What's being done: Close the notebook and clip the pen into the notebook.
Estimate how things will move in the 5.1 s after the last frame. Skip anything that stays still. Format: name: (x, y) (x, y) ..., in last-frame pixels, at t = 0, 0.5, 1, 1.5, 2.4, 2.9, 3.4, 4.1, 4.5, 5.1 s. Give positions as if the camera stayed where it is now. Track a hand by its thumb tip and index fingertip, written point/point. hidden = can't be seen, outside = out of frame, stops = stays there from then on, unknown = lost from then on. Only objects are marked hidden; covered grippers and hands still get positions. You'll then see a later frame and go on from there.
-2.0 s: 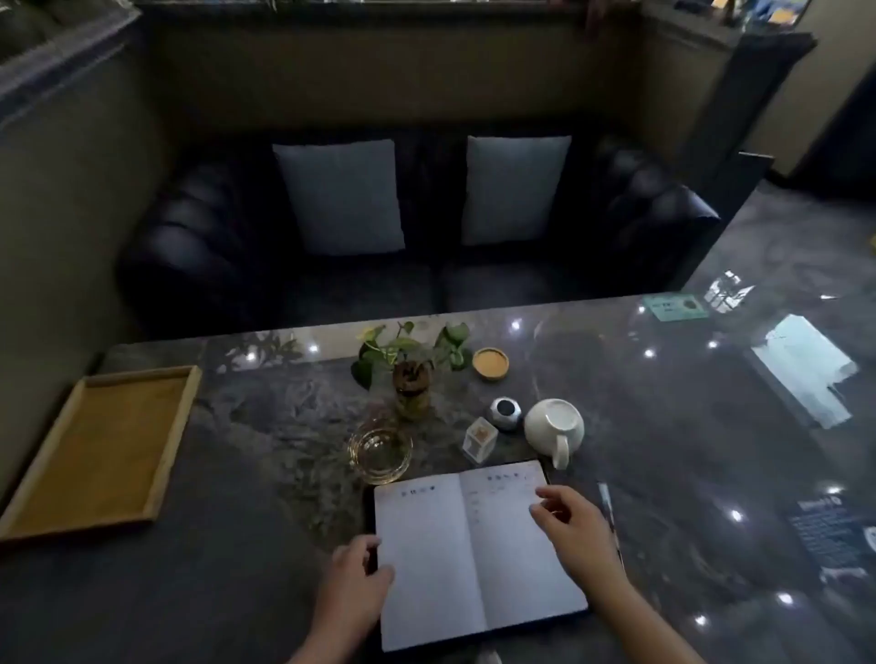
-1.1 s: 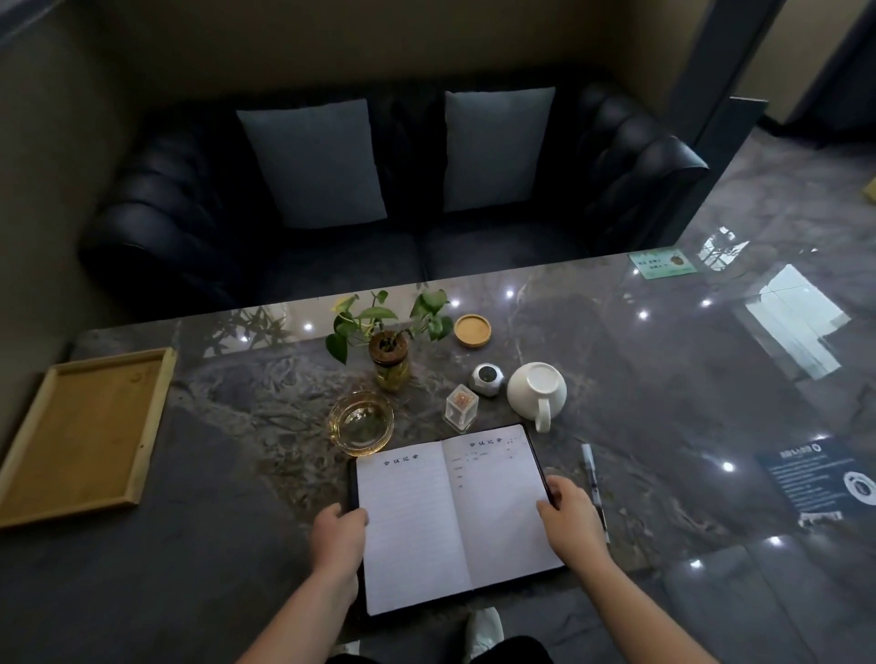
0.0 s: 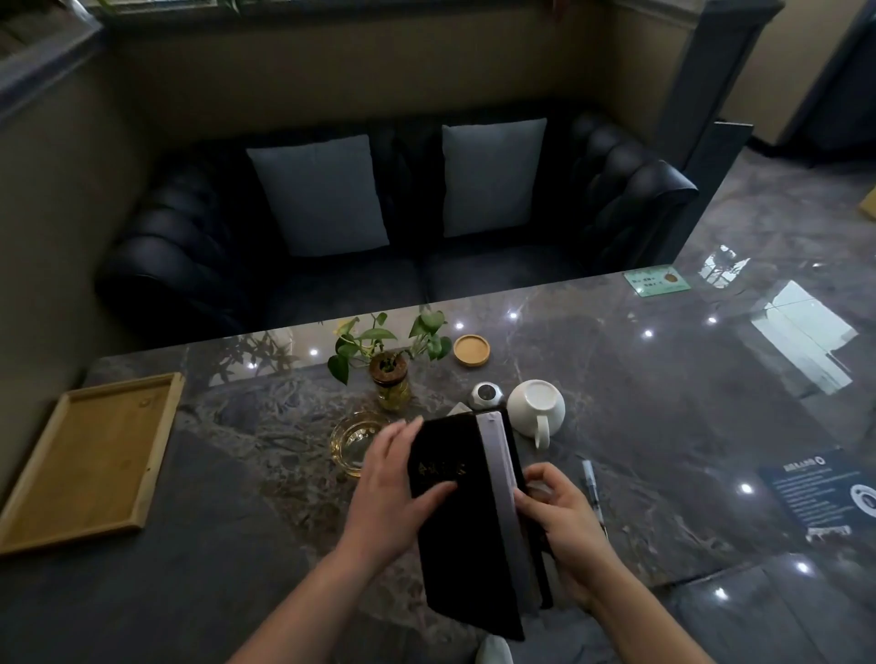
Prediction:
black notebook: (476, 520) (475, 515) (481, 509) (486, 506) (484, 508) (482, 517) (478, 514) (451, 477) stops
pen: (593, 493) (593, 493) (593, 493) (600, 507) (550, 385) (481, 431) (475, 437) (466, 411) hidden hidden
left hand: (450, 481)/(421, 417) (459, 474)/(454, 423) (453, 481)/(461, 451) (452, 483)/(462, 451) (451, 481)/(459, 458) (455, 478)/(453, 435) (463, 483)/(446, 455) (450, 446)/(429, 418) (447, 438)/(428, 410) (452, 434)/(431, 408)
right hand: (507, 491)/(513, 490) (492, 507)/(492, 486) (515, 503)/(513, 479) (590, 482)/(603, 485) (539, 412)/(547, 357) (473, 440)/(470, 427) (475, 430)/(468, 424) (468, 409)/(465, 399) (459, 406)/(447, 400) (465, 416)/(456, 405)

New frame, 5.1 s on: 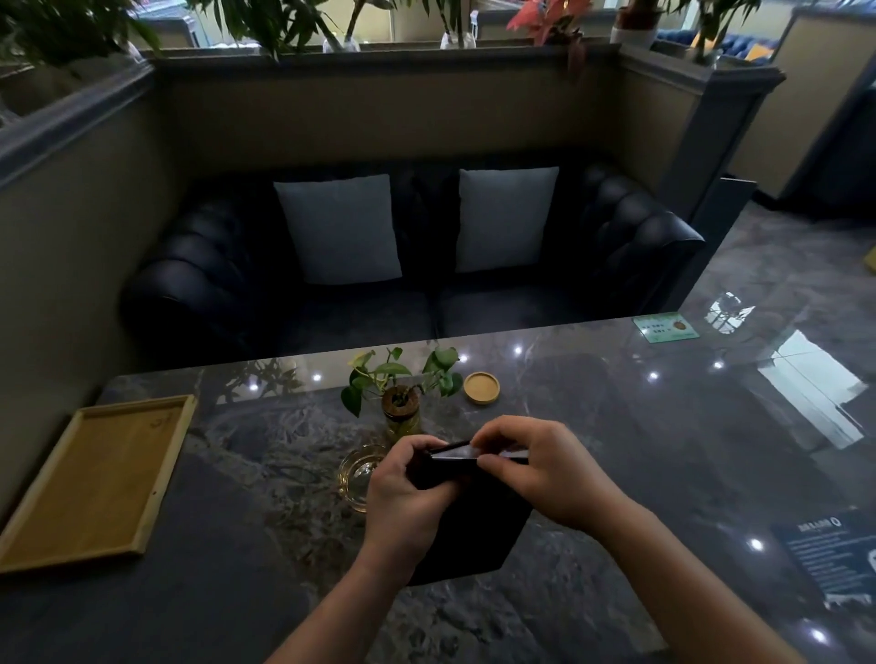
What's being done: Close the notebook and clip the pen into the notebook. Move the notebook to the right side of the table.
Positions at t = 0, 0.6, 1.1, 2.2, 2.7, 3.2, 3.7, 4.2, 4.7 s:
black notebook: (469, 520) (549, 521) (711, 531) (716, 476) (747, 446) (752, 439) (752, 434) (743, 440) (743, 440)
left hand: (467, 476)/(448, 449) (510, 454)/(489, 434) (588, 588)/(593, 556) (632, 568)/(629, 531) (642, 535)/(638, 496) (643, 536)/(639, 497) (643, 534)/(639, 495) (643, 527)/(636, 489) (533, 577)/(538, 539)
right hand: (481, 459)/(473, 448) (572, 490)/(577, 480) (749, 507)/(736, 509) (685, 497)/(706, 471) (722, 470)/(738, 443) (731, 466)/(742, 438) (732, 467)/(741, 436) (708, 465)/(727, 442) (605, 490)/(608, 471)

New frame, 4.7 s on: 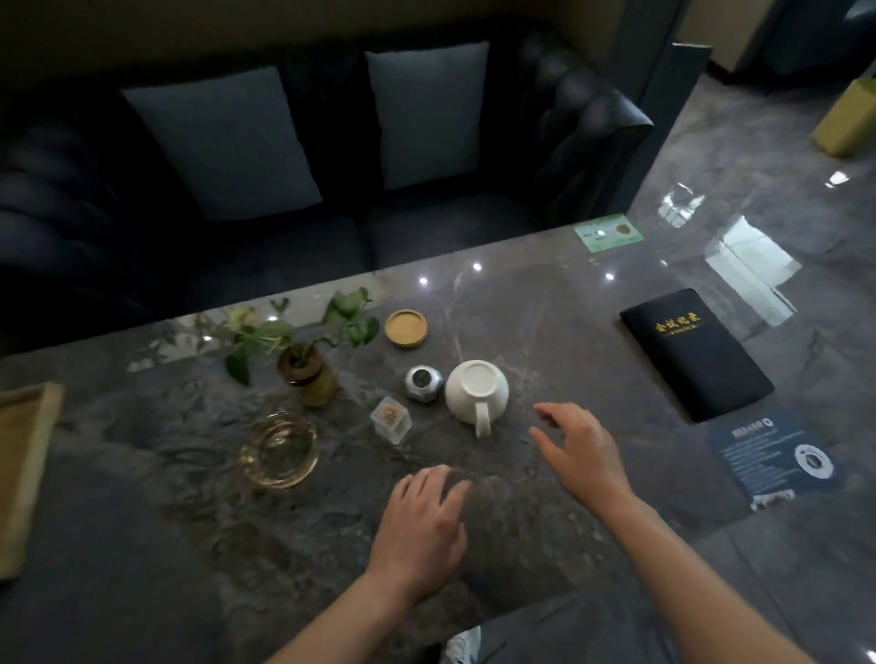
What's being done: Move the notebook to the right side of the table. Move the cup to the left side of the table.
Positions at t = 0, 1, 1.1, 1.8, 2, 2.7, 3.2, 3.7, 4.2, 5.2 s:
white cup: (476, 392) (472, 387) (472, 387) (475, 387) (467, 381) (273, 456) (161, 537) (178, 536) (124, 561) outside
left hand: (457, 538)/(463, 494) (272, 552)/(253, 513) (272, 553)/(253, 512) (258, 553)/(253, 531) (270, 556)/(254, 522) (259, 528)/(266, 527) (169, 595)/(167, 609) (180, 594)/(177, 592) (132, 619)/(128, 618) outside
right hand: (533, 432)/(538, 410) (461, 412)/(485, 412) (465, 409)/(487, 408) (483, 413)/(490, 426) (475, 417)/(472, 423) (282, 513)/(263, 518) (281, 574)/(281, 529) (277, 582)/(287, 534) (216, 592)/(220, 552) (55, 638)/(74, 572)

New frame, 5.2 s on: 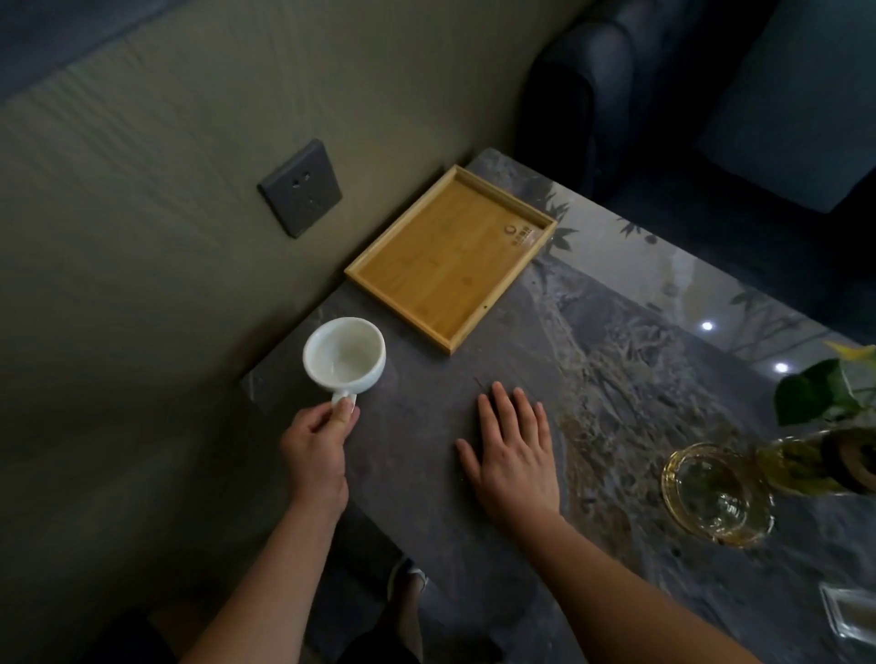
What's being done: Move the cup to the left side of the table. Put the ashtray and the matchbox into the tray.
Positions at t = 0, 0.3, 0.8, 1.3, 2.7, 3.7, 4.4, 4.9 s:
white cup: (345, 356) (344, 349) (345, 347) (346, 346) (314, 319) (315, 328) stops
left hand: (346, 403)/(345, 398) (356, 394)/(354, 392) (366, 418)/(343, 410) (377, 438)/(343, 410) (382, 435)/(347, 406) (457, 487)/(452, 441) (732, 576)/(731, 489) (748, 551)/(724, 438)
right hand: (459, 438)/(485, 395) (460, 437)/(486, 395) (460, 440)/(486, 397) (339, 402)/(362, 403) (339, 343)/(336, 346) (563, 497)/(568, 477) outside (840, 623)/outside

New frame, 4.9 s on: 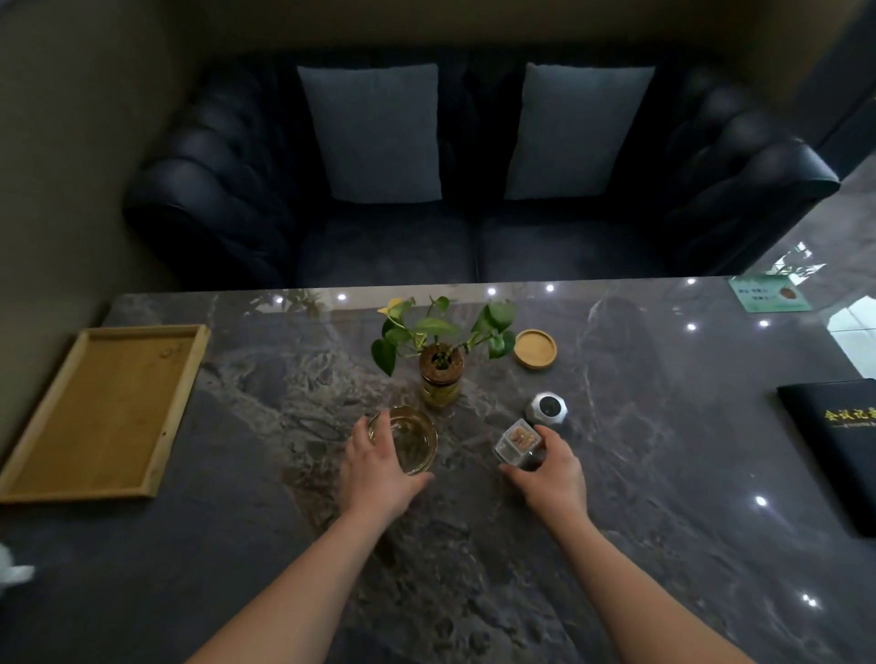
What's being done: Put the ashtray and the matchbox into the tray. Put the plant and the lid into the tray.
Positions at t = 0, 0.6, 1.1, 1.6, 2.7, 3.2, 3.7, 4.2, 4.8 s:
amber glass ashtray: (404, 440) (402, 439) (286, 459) (115, 436) (79, 445) (78, 448) (67, 446) stops
clear plastic matchbox: (517, 444) (512, 450) (414, 462) (220, 404) (160, 340) stops
left hand: (432, 468)/(378, 406) (428, 467)/(375, 406) (317, 487)/(238, 436) (138, 449)/(44, 424) (102, 438)/outside (102, 439)/(4, 434) (108, 447)/(16, 419) (242, 469)/(223, 424) (403, 435)/(382, 398)
right hand: (501, 468)/(532, 429) (498, 464)/(513, 448) (402, 485)/(413, 454) (210, 426)/(228, 414) (156, 353)/(165, 333) (166, 351)/(184, 330) (180, 359)/(195, 328) (293, 433)/(303, 415) (520, 426)/(527, 411)

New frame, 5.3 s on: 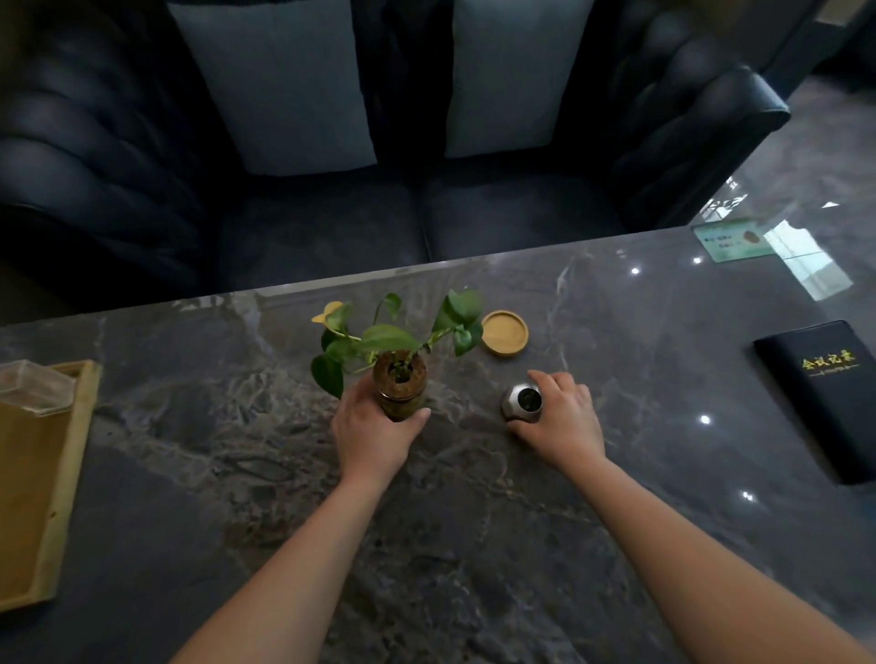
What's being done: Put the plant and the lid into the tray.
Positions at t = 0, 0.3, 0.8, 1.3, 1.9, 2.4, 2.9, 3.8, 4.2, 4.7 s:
green plant in glass jar: (400, 379) (399, 380) (399, 383) (399, 382) (306, 407) (29, 517) outside outside outside outside
round wooden lid: (504, 333) (504, 333) (500, 330) (497, 350) (438, 393) (198, 427) outside outside outside hidden
left hand: (428, 411)/(390, 381) (431, 402)/(387, 376) (431, 400)/(387, 374) (429, 402)/(387, 374) (349, 431)/(302, 401) (91, 525)/(3, 515) outside outside outside outside
right hand: (509, 422)/(532, 373) (508, 420)/(526, 373) (485, 345)/(510, 289) (482, 365)/(491, 325) (425, 414)/(433, 356) (188, 462)/(187, 393) outside outside (69, 441)/(65, 409) (125, 456)/(156, 409)

